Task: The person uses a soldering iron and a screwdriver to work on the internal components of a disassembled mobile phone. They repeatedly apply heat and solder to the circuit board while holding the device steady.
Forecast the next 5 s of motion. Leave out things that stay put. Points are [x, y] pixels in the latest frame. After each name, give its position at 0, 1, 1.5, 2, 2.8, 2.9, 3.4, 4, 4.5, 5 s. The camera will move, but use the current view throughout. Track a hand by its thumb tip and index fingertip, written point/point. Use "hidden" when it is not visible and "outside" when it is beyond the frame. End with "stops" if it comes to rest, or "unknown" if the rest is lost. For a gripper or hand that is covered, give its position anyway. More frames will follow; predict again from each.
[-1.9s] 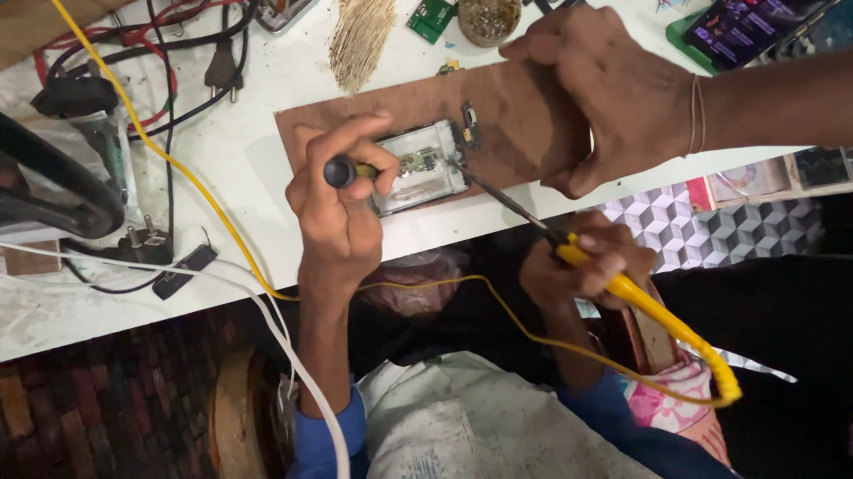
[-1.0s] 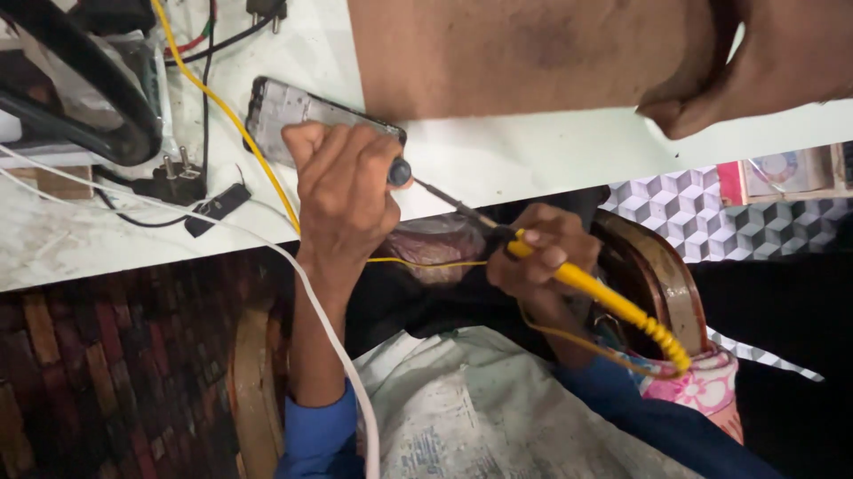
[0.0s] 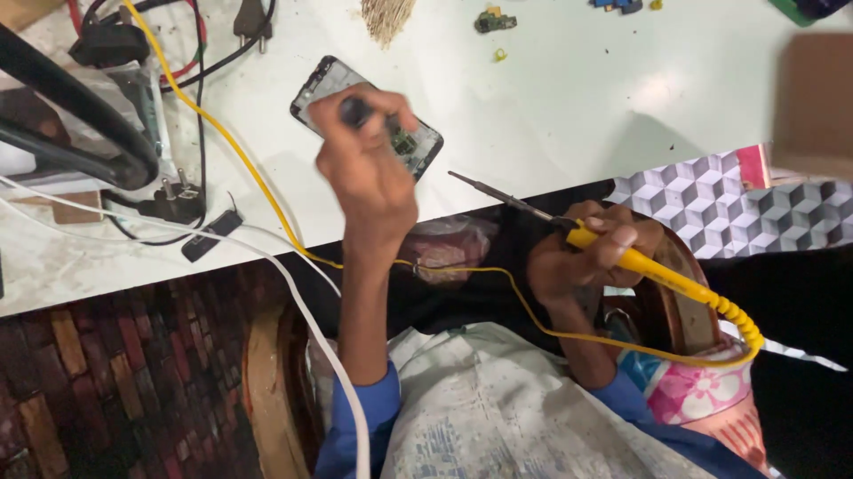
yellow soldering iron: [602, 246] [652, 234] [641, 242] [633, 250] [631, 253] [632, 252] [626, 265] [628, 263] [633, 262] [651, 201]
black and green screwdriver: [360, 114] [383, 117] [388, 117] [372, 142] [350, 143] [355, 151] [419, 128] [415, 104] [412, 109] [403, 115]
disassembled phone with circuit board: [369, 120] [432, 111] [427, 111] [425, 110] [424, 129] stops
left hand: [376, 115]/[381, 96] [395, 111]/[415, 106] [389, 109]/[410, 114] [377, 131]/[385, 126] [353, 140]/[365, 153] [358, 143]/[372, 151] [420, 131]/[436, 121] [427, 102]/[447, 94] [414, 108]/[433, 92] [412, 110]/[430, 109]
right hand: [628, 228]/[610, 236] [702, 222]/[670, 214] [691, 217]/[654, 230] [654, 261]/[641, 239] [661, 253]/[641, 240] [664, 244]/[644, 236] [645, 263]/[630, 254] [660, 265]/[639, 252] [670, 253]/[637, 248] [690, 182]/[664, 189]

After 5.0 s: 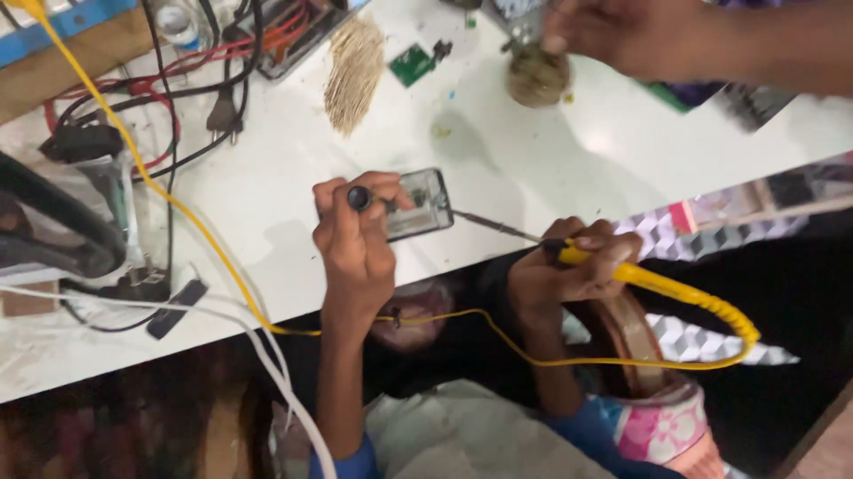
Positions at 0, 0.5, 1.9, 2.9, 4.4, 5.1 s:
yellow soldering iron: [589, 261] [576, 227] [571, 210] [556, 215] [550, 217] [536, 225]
black and green screwdriver: [364, 198] [371, 197] [363, 191] [391, 226] [294, 213] [294, 213]
left hand: [372, 194]/[388, 192] [377, 211]/[393, 191] [375, 190]/[381, 197] [387, 212]/[406, 207] [400, 345]/[395, 341] [274, 231]/[255, 220]
right hand: [618, 244]/[599, 249] [603, 206]/[576, 221] [598, 190]/[564, 202] [562, 183]/[545, 205] [542, 182]/[530, 203] [537, 189]/[530, 214]

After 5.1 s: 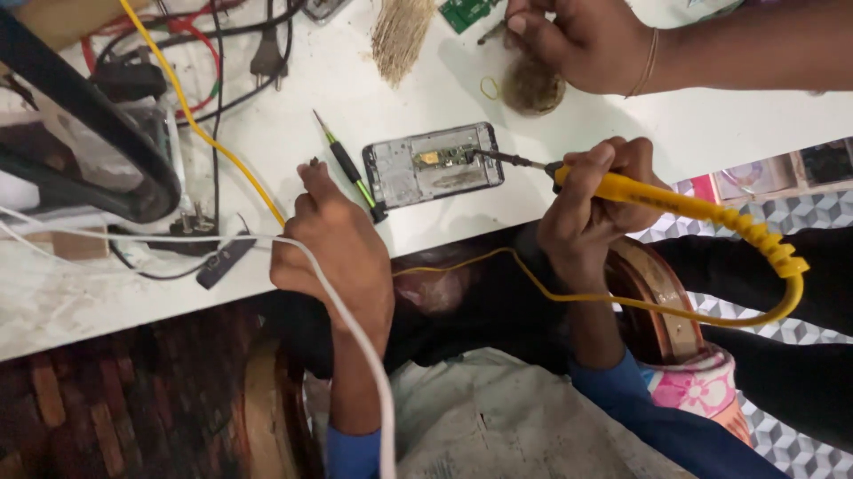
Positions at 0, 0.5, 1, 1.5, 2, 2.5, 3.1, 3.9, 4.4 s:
yellow soldering iron: [593, 182] [586, 202] [674, 202] [657, 131] [649, 124] [630, 118] [630, 126] [646, 155] [638, 165]
black and green screwdriver: [348, 165] [348, 165] [348, 165] [348, 165] [338, 210] [368, 167] [356, 135] [427, 122] [430, 129]
small black phone component: [315, 165] [300, 174] stops
left hand: [318, 183]/[299, 171] [412, 211]/[309, 136] [451, 191]/[385, 103] [358, 203]/[299, 181] [334, 221]/[325, 202] [381, 155]/[369, 147] [361, 131]/[356, 112] [440, 120]/[442, 116] [436, 124]/[443, 114]
right hand: [599, 142]/[585, 171] [584, 160]/[572, 176] [719, 183]/[676, 193] [686, 106]/[651, 120] [662, 96]/[634, 112] [631, 94]/[616, 106] [631, 100]/[617, 112] [680, 133]/[646, 148] [676, 139]/[640, 156]

